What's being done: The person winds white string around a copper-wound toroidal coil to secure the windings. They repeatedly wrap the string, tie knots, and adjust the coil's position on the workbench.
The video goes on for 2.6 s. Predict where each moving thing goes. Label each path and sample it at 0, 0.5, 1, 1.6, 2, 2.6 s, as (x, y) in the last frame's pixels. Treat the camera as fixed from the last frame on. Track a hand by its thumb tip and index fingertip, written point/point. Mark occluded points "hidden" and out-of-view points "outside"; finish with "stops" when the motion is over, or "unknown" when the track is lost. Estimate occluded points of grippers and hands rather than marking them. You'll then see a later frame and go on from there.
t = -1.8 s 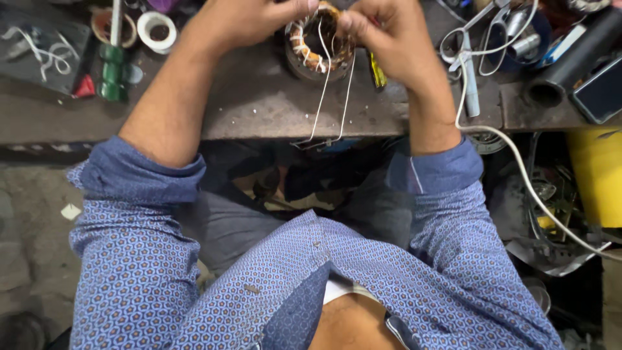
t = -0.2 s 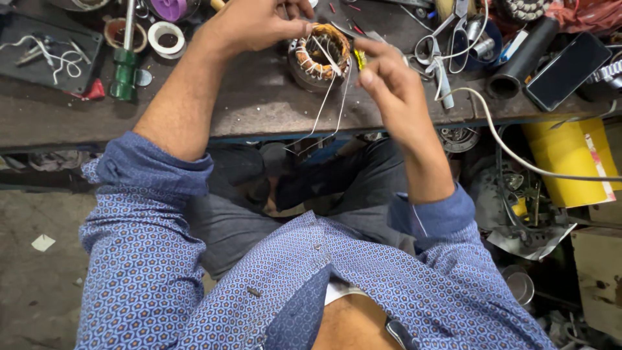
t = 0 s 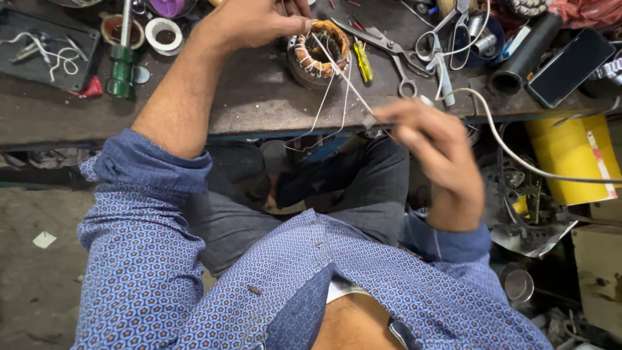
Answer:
copper-wound toroidal coil: (319, 54) (313, 63) (323, 70) stops
white string: (358, 95) (374, 149) (348, 164) (324, 106) (371, 79) (312, 101)
left hand: (310, 25)/(307, 17) (301, 35)/(295, 35) (285, 37)/(270, 47) (325, 96)/(325, 95) outside (379, 2)/(371, 9)
right hand: (408, 136)/(408, 143) (423, 222)/(423, 231) (410, 203)/(411, 197) (332, 100)/(331, 98) (381, 82)/(374, 87) (323, 127)/(320, 124)

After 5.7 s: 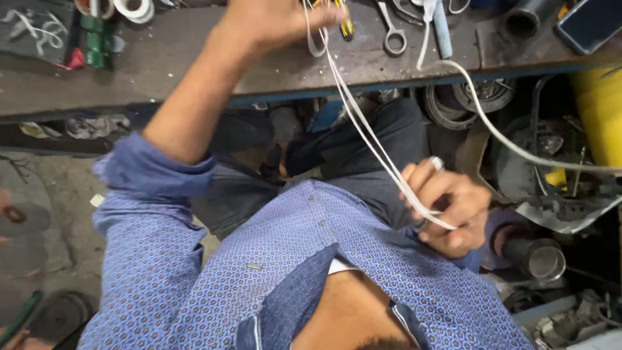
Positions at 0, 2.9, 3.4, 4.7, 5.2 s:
white string: (369, 141) (329, 60) (334, 57) (321, 105) (328, 86)
left hand: (336, 39)/(319, 15) outside outside unknown
right hand: (460, 250)/(431, 240) (330, 79)/(354, 48) (327, 67)/(337, 59) (321, 174)/(318, 172) (321, 133)/(329, 122)

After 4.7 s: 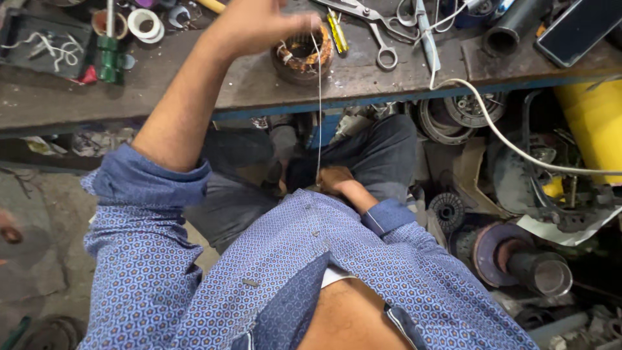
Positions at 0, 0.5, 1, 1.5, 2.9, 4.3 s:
white string: (320, 117) (325, 98) (321, 93) (324, 87) (317, 90) (324, 91)
right hand: (322, 184)/(319, 182) (320, 143)/(327, 132) (327, 91)/(327, 84) (327, 82)/(332, 78) (325, 61)/(324, 57) (342, 54)/(340, 54)

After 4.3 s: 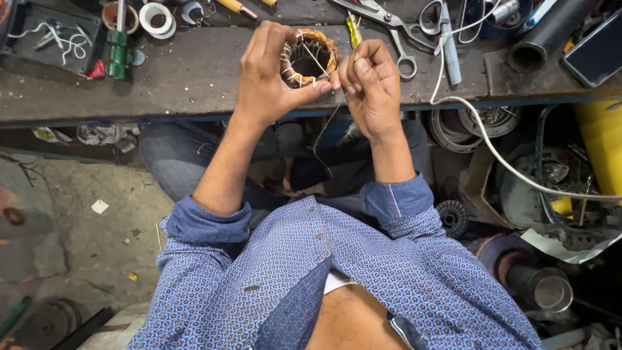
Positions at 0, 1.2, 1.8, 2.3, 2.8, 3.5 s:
white string: (339, 97) (331, 90) (329, 114) (331, 147) (291, 151) (304, 187)
left hand: (330, 82)/(293, 41) (324, 113)/(288, 92) (339, 173)/(339, 170) (318, 196)/(316, 192) (77, 191)/(60, 192) (297, 194)/(298, 177)
right hand: (361, 61)/(358, 60) (362, 94)/(381, 76) (334, 140)/(331, 129) (354, 153)/(349, 170) (428, 121)/(415, 137) (335, 182)/(332, 175)

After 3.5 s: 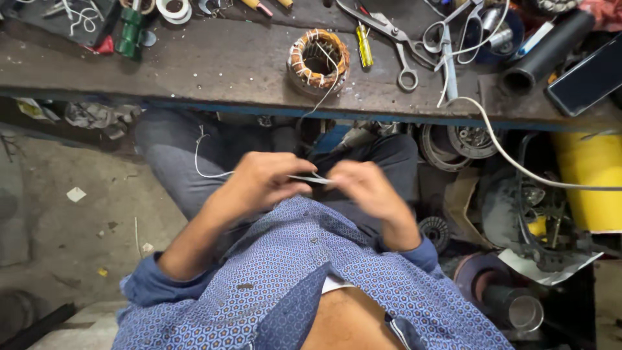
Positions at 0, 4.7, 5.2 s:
white string: (309, 179) (338, 50) (338, 51)
right hand: (339, 177)/(335, 171) outside/(338, 1) unknown

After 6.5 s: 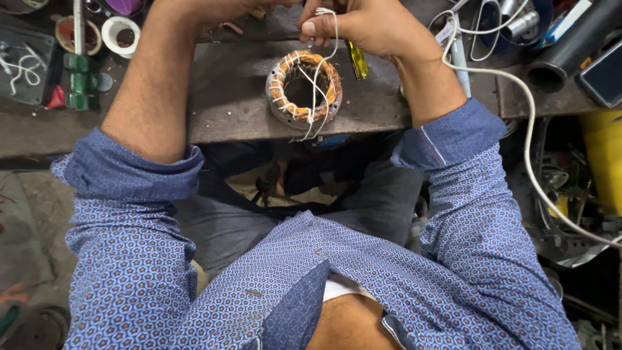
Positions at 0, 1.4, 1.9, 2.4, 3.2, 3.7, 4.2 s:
white string: (317, 72) (327, 63) (343, 44) (336, 49) (324, 63) stops
left hand: (288, 6)/(276, 6) outside (322, 7)/(319, 9) (321, 22)/(318, 29) outside/(291, 4) outside outside
right hand: (306, 28)/(303, 27) (313, 40)/(309, 39) outside outside (316, 27)/(314, 25) stops

